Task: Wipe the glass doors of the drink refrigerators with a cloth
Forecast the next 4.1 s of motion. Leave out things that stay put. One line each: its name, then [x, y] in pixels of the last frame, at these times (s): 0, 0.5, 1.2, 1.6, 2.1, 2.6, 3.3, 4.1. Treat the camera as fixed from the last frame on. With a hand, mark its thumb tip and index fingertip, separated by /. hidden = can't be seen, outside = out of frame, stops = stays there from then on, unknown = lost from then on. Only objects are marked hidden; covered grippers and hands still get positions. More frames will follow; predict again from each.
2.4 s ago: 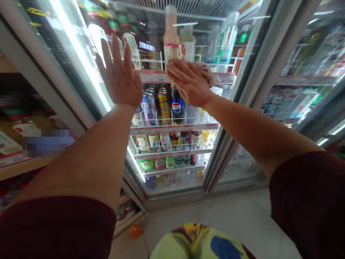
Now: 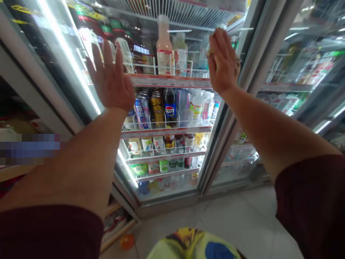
beige patterned cloth: [226, 58] [230, 75] [201, 88] [191, 106] [206, 99] [180, 109] [178, 39] [202, 36]
left hand: [137, 77]/[121, 54] [131, 80]/[118, 48] [125, 90]/[118, 62] [123, 94]/[114, 65] [127, 94]/[114, 66] [124, 94]/[114, 67] [123, 93]/[114, 67] [123, 94]/[120, 67]
right hand: [210, 59]/[208, 42] [212, 79]/[211, 63] [182, 88]/[170, 73] [175, 107]/[165, 97] [191, 102]/[183, 89] [171, 110]/[155, 103] [154, 33]/[148, 6] [176, 7]/outside

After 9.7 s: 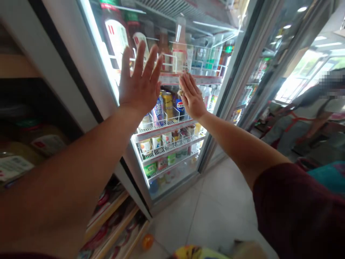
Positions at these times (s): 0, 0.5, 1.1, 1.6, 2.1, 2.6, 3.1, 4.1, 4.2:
beige patterned cloth: [186, 94] [184, 97] [194, 76] [203, 77] [208, 96] [199, 102] [200, 94] [215, 86] [219, 86]
left hand: [165, 82]/[165, 55] [163, 85]/[164, 54] [161, 83]/[164, 54] [161, 87]/[160, 56] [158, 84]/[154, 57] [157, 82]/[152, 56] [155, 83]/[154, 56] [153, 82]/[157, 57] [153, 82]/[157, 57]
right hand: [183, 92]/[177, 77] [180, 96]/[176, 78] [186, 78]/[187, 62] [198, 76]/[199, 61] [198, 95]/[195, 82] [191, 103]/[184, 92] [189, 92]/[181, 81] [209, 85]/[209, 73] [216, 85]/[219, 73]

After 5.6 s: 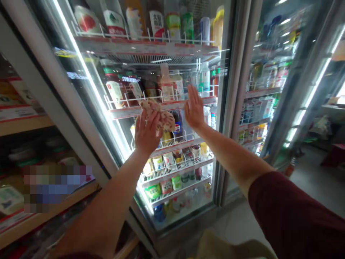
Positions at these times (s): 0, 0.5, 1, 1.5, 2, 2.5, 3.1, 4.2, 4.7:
beige patterned cloth: [158, 118] [146, 115] [136, 106] [139, 116] [159, 126] [160, 141] [141, 121] [154, 112] [162, 143]
left hand: [161, 127]/[161, 115] [153, 127]/[156, 115] [151, 124]/[153, 110] [155, 131]/[154, 116] [164, 138]/[169, 123] [155, 145]/[164, 133] [146, 134]/[151, 120] [162, 127]/[168, 114] [154, 143]/[166, 134]
right hand: [186, 106]/[185, 90] [196, 118]/[196, 107] [197, 118]/[197, 107] stops

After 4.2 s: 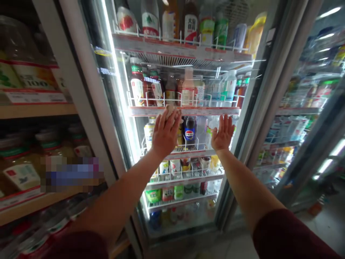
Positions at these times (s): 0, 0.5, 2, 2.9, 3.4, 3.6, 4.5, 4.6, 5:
beige patterned cloth: [171, 115] [174, 148] [168, 69] [197, 62] [193, 82] [190, 103] [175, 121] [155, 84] [159, 113]
left hand: [177, 132]/[185, 119] [165, 147]/[180, 141] [171, 92]/[180, 79] [199, 87]/[210, 78] [190, 95]/[199, 88] [182, 107]/[195, 108] [168, 124]/[181, 124] [158, 109]/[171, 102] [155, 130]/[168, 125]
right hand: [215, 129]/[220, 117] [215, 129]/[220, 116] [215, 128]/[219, 116] [215, 129]/[219, 116] [215, 128]/[219, 117] [219, 117]/[224, 106] [223, 108]/[229, 93] stops

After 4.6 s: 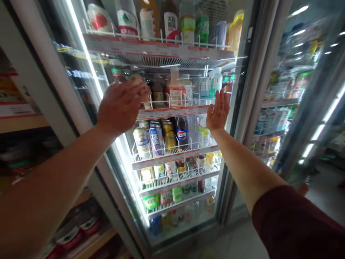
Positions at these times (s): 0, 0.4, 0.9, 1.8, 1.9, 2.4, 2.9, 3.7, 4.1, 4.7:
beige patterned cloth: [137, 86] [146, 117] [129, 97] [149, 80] [165, 99] [189, 125] [196, 107] [176, 111] [188, 97] [205, 75]
left hand: [144, 113]/[157, 104] [143, 135]/[157, 129] [137, 122]/[150, 112] [156, 105]/[168, 93] [164, 113]/[178, 103] [181, 124]/[196, 124] [187, 111]/[211, 102] [153, 96]/[157, 75] [152, 97]/[158, 77] [153, 99]/[158, 76]
right hand: [212, 106]/[216, 90] [212, 106]/[217, 91] [212, 107]/[217, 91] [212, 107]/[216, 91] [212, 107]/[216, 91] [211, 106]/[214, 92] [211, 106]/[214, 92] [178, 117]/[182, 99] [192, 101]/[184, 88] [204, 82]/[205, 66]

